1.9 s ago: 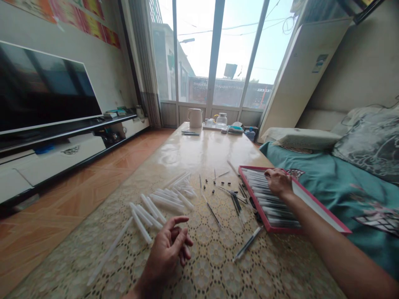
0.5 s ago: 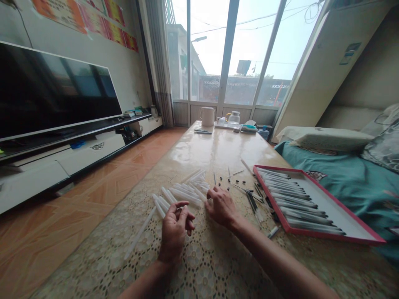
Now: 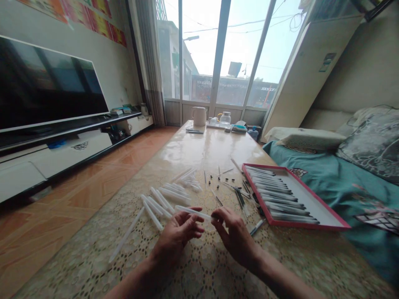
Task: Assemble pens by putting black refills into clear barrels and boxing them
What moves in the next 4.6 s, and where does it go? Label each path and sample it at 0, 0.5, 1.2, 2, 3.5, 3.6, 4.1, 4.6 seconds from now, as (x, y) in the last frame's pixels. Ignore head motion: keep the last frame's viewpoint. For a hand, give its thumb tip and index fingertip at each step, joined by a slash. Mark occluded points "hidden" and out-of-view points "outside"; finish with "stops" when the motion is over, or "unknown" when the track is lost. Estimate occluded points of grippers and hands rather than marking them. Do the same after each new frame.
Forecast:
red shallow box: (286, 195) (286, 195) (286, 195) (288, 201) (293, 208) stops
clear pen barrel: (195, 213) (194, 215) (192, 215) (192, 215) (191, 213) (191, 213) (178, 207) (182, 209)
black pen refill: hidden hidden hidden (232, 193) (230, 192) (230, 192) (224, 216) (205, 217)
left hand: (199, 217)/(200, 210) (195, 211)/(195, 215) (195, 212)/(195, 214) (196, 213)/(196, 216) (194, 211)/(193, 212) (193, 212)/(192, 213) (179, 205)/(180, 204) (185, 207)/(186, 207)
right hand: (214, 221)/(212, 225) (259, 205)/(256, 204) (264, 202)/(267, 203) (271, 213)/(273, 214) (239, 197)/(237, 194) (239, 197)/(237, 195) (225, 217)/(224, 220) (218, 221)/(216, 227)

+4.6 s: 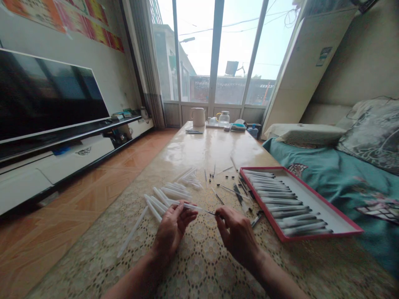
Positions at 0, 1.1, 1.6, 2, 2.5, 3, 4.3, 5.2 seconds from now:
clear pen barrel: (184, 205) (187, 205) (193, 209) (196, 210) stops
left hand: (186, 204)/(187, 204) (186, 206)/(187, 202) (193, 208)/(196, 207) (195, 207)/(197, 207) (198, 209)/(200, 209) stops
right hand: (219, 216)/(217, 221) (254, 209)/(247, 206) (219, 210)/(219, 210) (216, 215)/(215, 214) (216, 213)/(215, 217) (216, 215)/(216, 219) (217, 214)/(216, 222) (216, 215)/(216, 224)

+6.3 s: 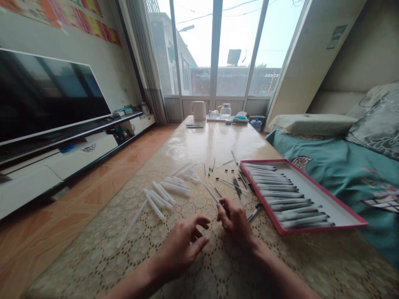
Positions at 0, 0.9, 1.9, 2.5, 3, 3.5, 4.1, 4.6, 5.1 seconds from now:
clear pen barrel: (216, 199) (221, 198) (205, 214) (203, 216) (206, 221) (225, 197) (271, 180) hidden hidden
clear pen cap: hidden (197, 175) (188, 207) (193, 213) (196, 218) (214, 189) hidden hidden hidden
left hand: (210, 239)/(212, 229) (197, 181)/(201, 183) (193, 204)/(190, 207) (195, 209)/(191, 215) (198, 216)/(194, 219) (196, 206)/(195, 198) (198, 206)/(197, 203) stops
right hand: (218, 206)/(216, 210) (224, 203)/(221, 206) (212, 219)/(214, 224) (212, 220)/(216, 227) (212, 222)/(216, 241) (233, 204)/(227, 203) (279, 182)/(274, 183) (311, 195)/(317, 209) (306, 197)/(314, 209)

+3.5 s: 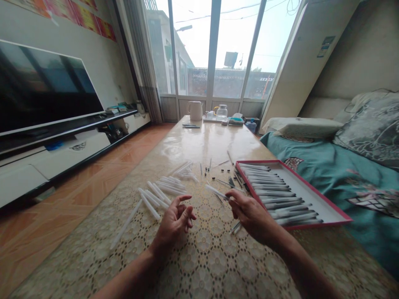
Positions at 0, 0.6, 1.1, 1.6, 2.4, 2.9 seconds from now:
clear pen barrel: (222, 196) (266, 180) hidden hidden hidden hidden
left hand: (193, 206)/(191, 198) (195, 206)/(194, 202) (196, 207)/(194, 203) (196, 207)/(195, 203) (174, 195)/(171, 193) (167, 192)/(164, 192)
right hand: (229, 203)/(223, 202) (273, 182)/(268, 182) (303, 195)/(308, 207) (298, 196)/(305, 208) (199, 182)/(197, 180) (195, 192)/(183, 186)

